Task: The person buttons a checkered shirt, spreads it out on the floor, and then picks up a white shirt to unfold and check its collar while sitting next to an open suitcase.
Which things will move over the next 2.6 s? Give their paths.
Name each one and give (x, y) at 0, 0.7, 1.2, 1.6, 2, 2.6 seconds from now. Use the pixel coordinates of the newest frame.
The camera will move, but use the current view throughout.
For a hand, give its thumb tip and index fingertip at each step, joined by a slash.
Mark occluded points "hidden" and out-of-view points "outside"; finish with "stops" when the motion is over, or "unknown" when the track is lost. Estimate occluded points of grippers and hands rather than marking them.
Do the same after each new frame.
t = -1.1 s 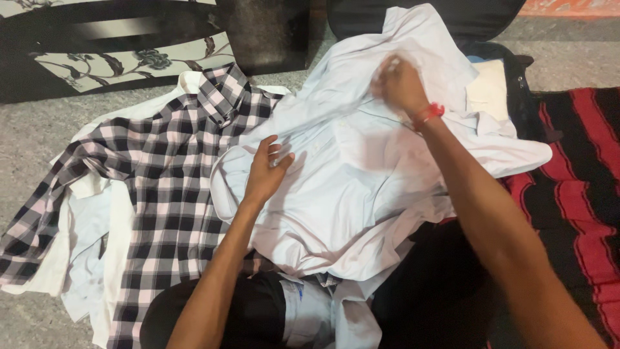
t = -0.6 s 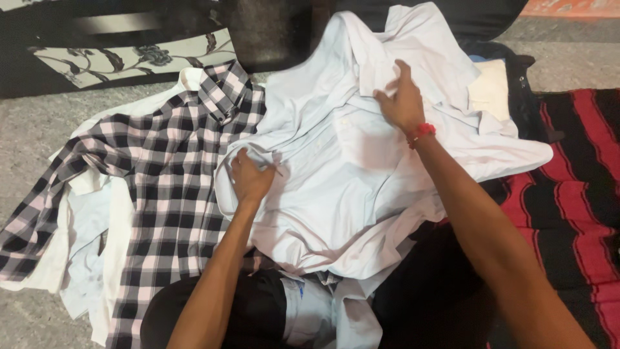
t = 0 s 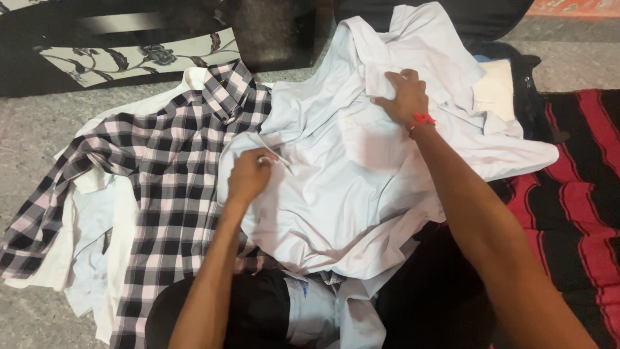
pale white collared shirt: (368, 150) (374, 158) (384, 150) (394, 154) (396, 133) (404, 142)
left hand: (265, 164)/(274, 161) (273, 163)/(279, 165) (282, 164)/(288, 167) (292, 152)/(297, 153) (318, 149)/(323, 151) (350, 151)/(352, 152)
right hand: (373, 102)/(387, 78) (407, 82)/(400, 80) (410, 24)/outside (347, 136)/(330, 112) (352, 171)/(350, 140) (370, 161)/(369, 154)

